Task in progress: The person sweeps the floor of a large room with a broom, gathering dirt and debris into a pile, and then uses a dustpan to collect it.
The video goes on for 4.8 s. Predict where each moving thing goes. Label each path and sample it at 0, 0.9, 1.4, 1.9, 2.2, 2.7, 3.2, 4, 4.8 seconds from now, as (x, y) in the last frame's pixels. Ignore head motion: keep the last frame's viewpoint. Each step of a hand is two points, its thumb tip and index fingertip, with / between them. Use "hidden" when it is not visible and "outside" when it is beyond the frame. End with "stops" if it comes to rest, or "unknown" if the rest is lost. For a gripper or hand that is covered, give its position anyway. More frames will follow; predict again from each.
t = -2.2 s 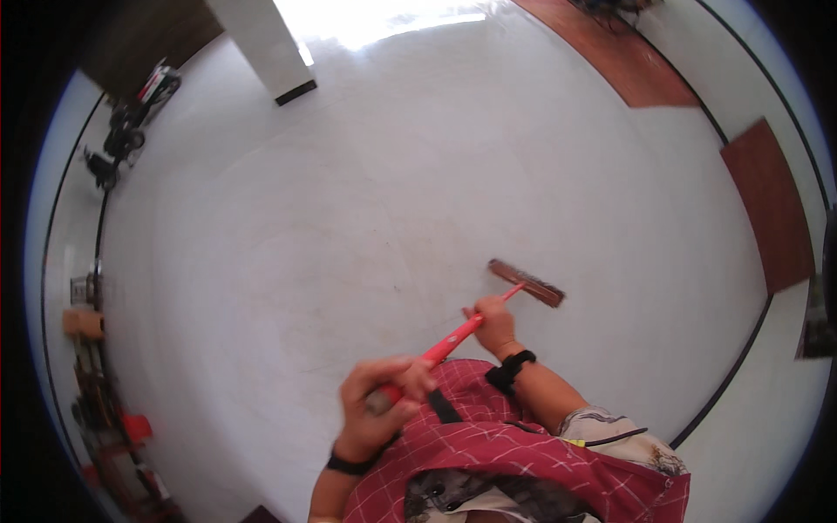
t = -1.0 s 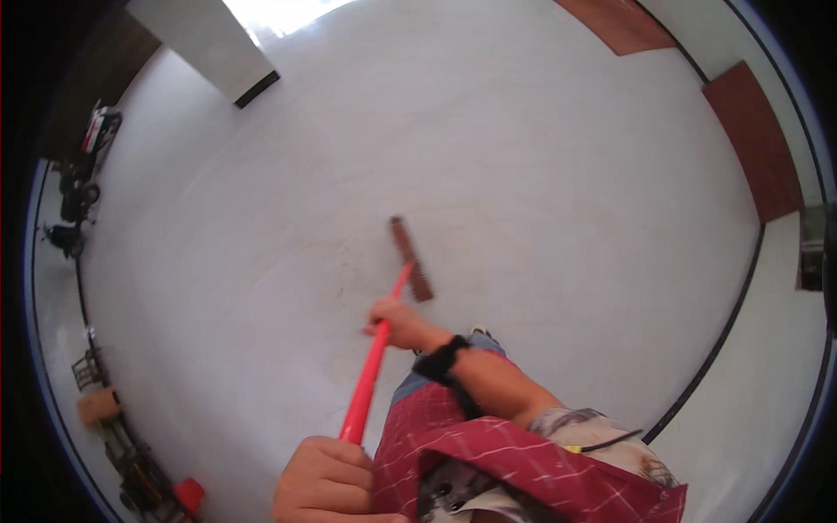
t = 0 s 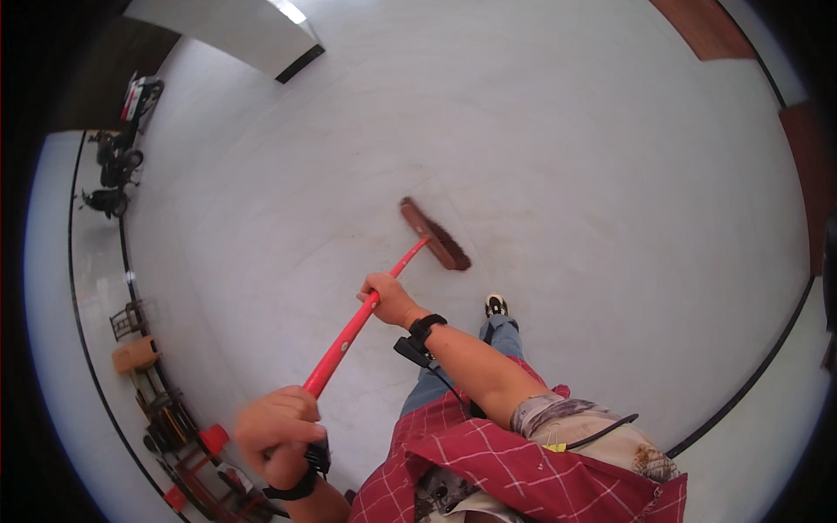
red-handled broom: (398, 268) (290, 320) (370, 374) (308, 351) (233, 336) (268, 302) (308, 236) (221, 216) (235, 144)
left hand: (309, 437)/(318, 436) (213, 418)/(223, 417) (278, 463)/(283, 461) (212, 405)/(217, 404) (179, 413)/(187, 411) (192, 373)/(198, 371) (214, 321)/(216, 320) (127, 298)/(136, 287) (128, 182)/(132, 186)
right hand: (360, 296)/(368, 294) (300, 330)/(303, 327) (385, 349)/(391, 349) (316, 340)/(318, 339) (246, 332)/(246, 331) (305, 294)/(309, 293) (338, 256)/(340, 254) (258, 243)/(257, 241) (241, 193)/(239, 190)

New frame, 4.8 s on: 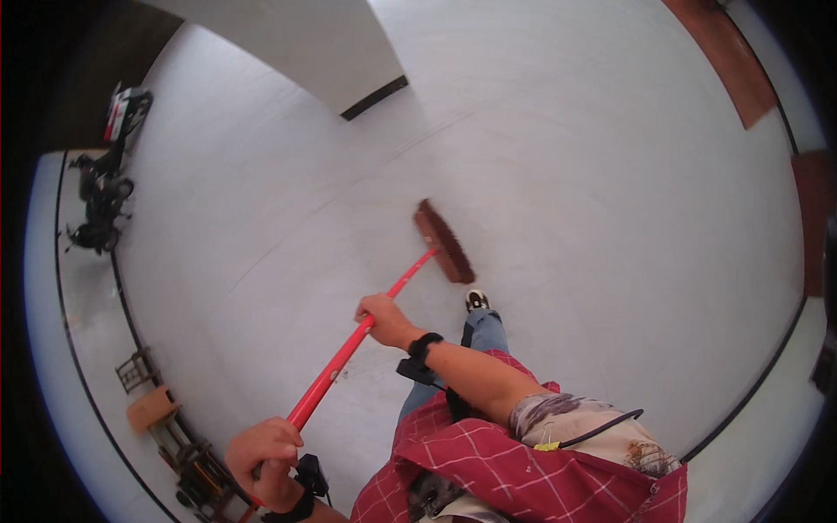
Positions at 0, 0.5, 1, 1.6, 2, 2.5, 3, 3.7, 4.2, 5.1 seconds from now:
red-handled broom: (396, 288) (370, 251) (238, 276) (253, 169) (230, 155) (165, 174) (163, 216) (176, 115) (136, 161) (154, 199)
left hand: (283, 456)/(292, 454) (284, 444)/(288, 436) (178, 388)/(183, 386) (172, 255)/(180, 256) (137, 217)/(144, 224) (96, 222)/(104, 217) (105, 262)/(109, 263) (121, 160)/(125, 165) (80, 173)/(85, 182) (105, 228)/(111, 226)
right hand: (363, 318)/(363, 316) (388, 277)/(388, 274) (279, 304)/(273, 303) (307, 186)/(308, 183) (270, 197)/(266, 194) (214, 201)/(211, 198) (204, 246)/(201, 245) (216, 128)/(215, 128) (162, 200)/(159, 198) (198, 212)/(197, 214)

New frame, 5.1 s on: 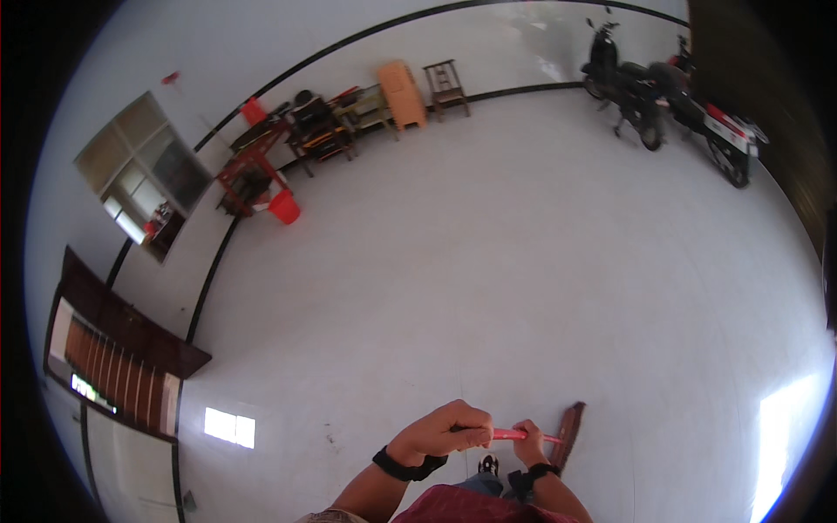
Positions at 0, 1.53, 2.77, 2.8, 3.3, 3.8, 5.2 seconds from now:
red-handled broom: (539, 437) (418, 366) (380, 356) (390, 344) (501, 270) (404, 286) (413, 208)
left hand: (491, 433)/(486, 447) (490, 400)/(477, 408) (345, 432)/(338, 423) (340, 420)/(334, 412) (429, 290)/(436, 288) (346, 252)/(352, 264) (429, 156)/(427, 165)
right hand: (516, 431)/(514, 428) (434, 403)/(433, 401) (395, 402)/(393, 399) (401, 391)/(401, 388) (499, 313)/(498, 311) (391, 351)/(389, 348) (411, 269)/(415, 267)

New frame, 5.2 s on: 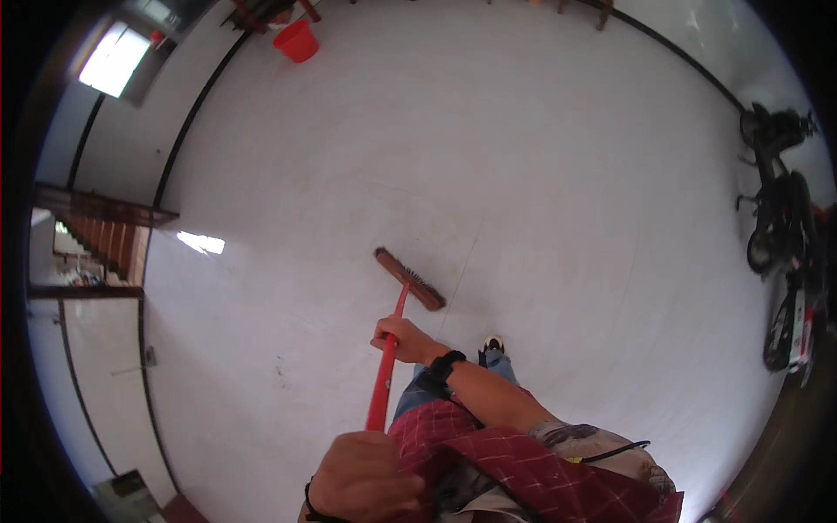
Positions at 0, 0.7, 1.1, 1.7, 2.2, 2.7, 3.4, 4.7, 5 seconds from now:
red-handled broom: (398, 311) (312, 308) (231, 342) (245, 261) (203, 343) (278, 379) (315, 445) (338, 400) (339, 397)
left hand: (416, 491)/(405, 484) (225, 415)/(230, 418) (202, 425)/(196, 415) (191, 352)/(192, 348) (172, 347)/(170, 342) (252, 402)/(252, 399) (231, 393)/(228, 398) (291, 298)/(307, 304) (291, 297)/(306, 303)
right hand: (375, 343)/(381, 340) (332, 341)/(329, 341) (276, 371)/(277, 368) (284, 294)/(283, 293) (259, 367)/(261, 363) (326, 371)/(324, 371) (336, 421)/(335, 416) (318, 384)/(318, 382) (329, 385)/(324, 380)

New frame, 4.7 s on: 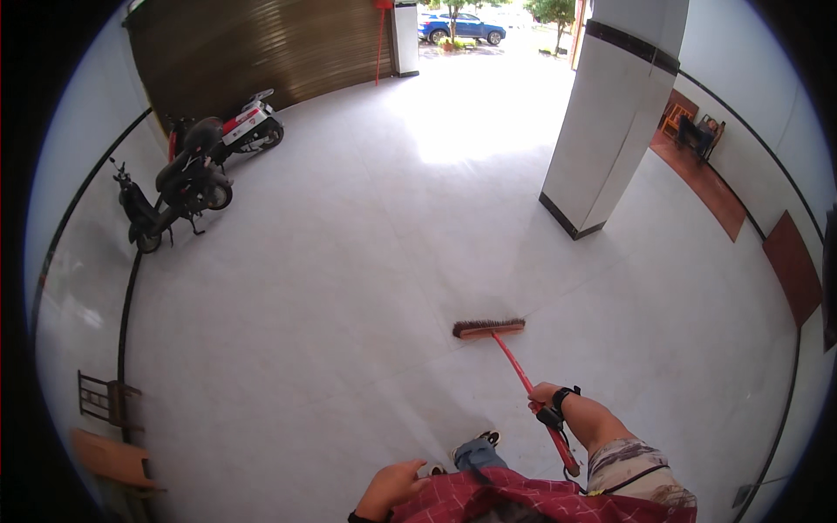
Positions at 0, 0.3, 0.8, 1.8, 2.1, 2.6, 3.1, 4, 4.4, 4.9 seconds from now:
red-handled broom: (519, 371) (507, 370) (537, 386) (584, 437) (502, 392) (529, 421) (537, 362) (605, 411) (598, 350) (599, 455)
left hand: (429, 480)/(425, 463) (431, 481)/(427, 466) (450, 497)/(443, 481) (453, 513)/(444, 501) (424, 519)/(411, 508) (464, 522)/(454, 512) (449, 496)/(437, 484) (484, 465)/(476, 452) (488, 490)/(480, 479) (498, 475)/(491, 462)
right hand: (528, 399)/(526, 401) (509, 388)/(510, 396) (563, 427)/(565, 429) (624, 456)/(614, 448) (554, 420)/(544, 408) (579, 445)/(569, 431) (580, 391)/(573, 381) (636, 442)/(632, 434) (605, 378)/(604, 374) (631, 490)/(628, 478)

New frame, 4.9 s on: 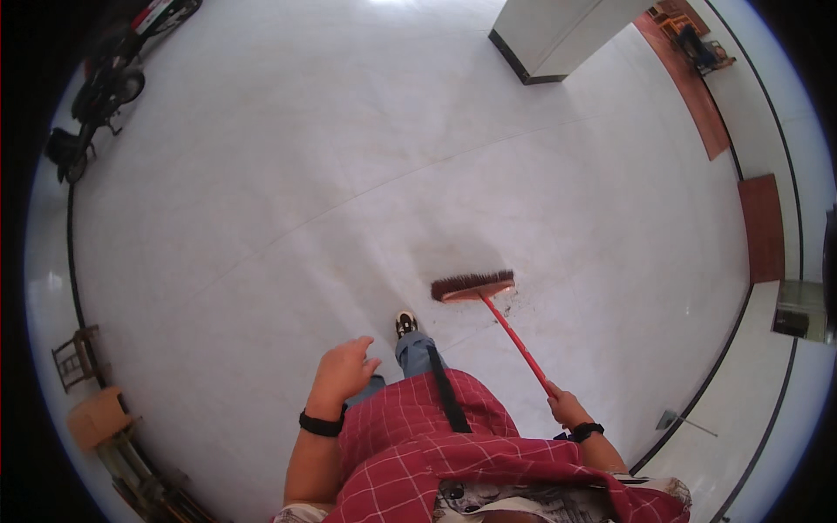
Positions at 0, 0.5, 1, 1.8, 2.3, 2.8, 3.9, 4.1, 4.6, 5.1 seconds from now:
red-handled broom: (518, 343) (440, 262) (524, 336) (472, 340) (573, 314) (483, 215) (579, 295) (579, 291) (588, 361) (598, 267)
left hand: (376, 362)/(370, 343) (364, 426)/(353, 409) (400, 462)/(386, 451) (463, 487)/(449, 483) (534, 440)/(521, 431) (530, 467)/(515, 465) (533, 478)/(521, 472) (531, 479)/(519, 472) (529, 407)/(518, 394) (498, 411)/(492, 395)
right hand: (549, 396)/(548, 379) (484, 310)/(478, 292) (570, 363)/(562, 348) (531, 343)/(515, 334) (620, 324)/(609, 314) (510, 241)/(504, 232) (592, 323)/(588, 316) (587, 316)/(586, 309) (605, 400)/(602, 386) (589, 303)/(591, 293)

